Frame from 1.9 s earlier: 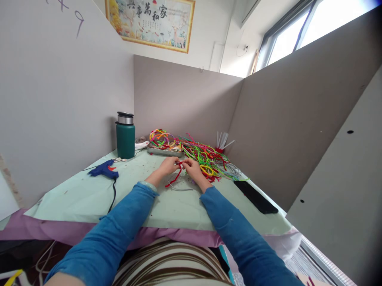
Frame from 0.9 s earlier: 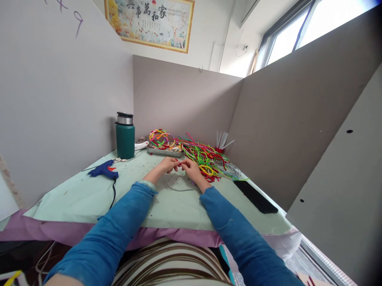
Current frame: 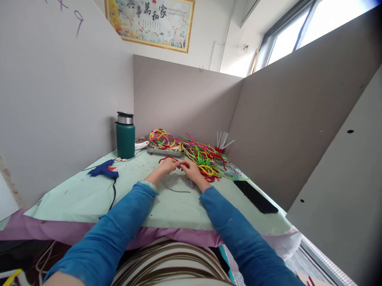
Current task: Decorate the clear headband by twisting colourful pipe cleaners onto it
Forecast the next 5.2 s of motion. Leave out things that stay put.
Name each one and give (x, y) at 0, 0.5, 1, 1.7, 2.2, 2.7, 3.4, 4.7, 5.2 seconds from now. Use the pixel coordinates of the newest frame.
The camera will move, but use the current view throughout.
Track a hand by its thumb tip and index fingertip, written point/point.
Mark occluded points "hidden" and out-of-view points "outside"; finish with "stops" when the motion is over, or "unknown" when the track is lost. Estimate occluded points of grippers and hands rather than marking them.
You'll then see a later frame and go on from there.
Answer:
red pipe cleaner: (175, 160) (179, 165) (180, 163) (180, 163) (180, 164) (180, 164) (180, 164) (178, 171) (178, 171)
left hand: (183, 160)/(180, 169) (181, 161)/(179, 169) (179, 164)/(181, 163) (179, 164)/(181, 163) (179, 164)/(181, 163) (180, 164)/(182, 164) (180, 164)/(180, 166) (178, 169)/(179, 169) (179, 166)/(179, 168)

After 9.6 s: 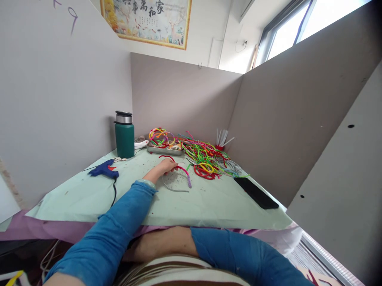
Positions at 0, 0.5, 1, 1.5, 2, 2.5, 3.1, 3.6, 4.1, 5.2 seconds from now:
red pipe cleaner: (174, 161) (174, 162) (172, 157) (177, 161) (179, 161) (179, 163) (181, 159) (180, 170) (176, 170) (179, 158)

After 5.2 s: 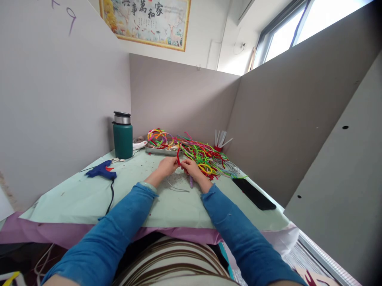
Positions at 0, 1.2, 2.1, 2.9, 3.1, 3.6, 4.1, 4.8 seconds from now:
red pipe cleaner: (178, 159) (176, 158) (176, 160) (181, 162) (182, 163) (181, 164) (178, 167) (179, 171)

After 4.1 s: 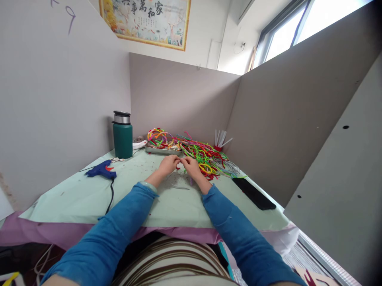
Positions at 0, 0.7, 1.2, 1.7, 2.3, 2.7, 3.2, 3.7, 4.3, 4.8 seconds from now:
red pipe cleaner: (178, 167) (179, 170) (180, 169) (181, 162) (183, 161) (178, 159) (181, 158) stops

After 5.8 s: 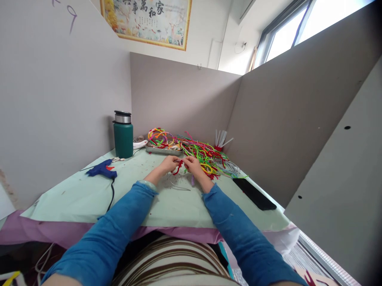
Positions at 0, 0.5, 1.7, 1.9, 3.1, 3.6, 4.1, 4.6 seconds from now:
red pipe cleaner: (179, 167) (180, 167) (176, 159) (177, 158) (180, 162) (179, 167) stops

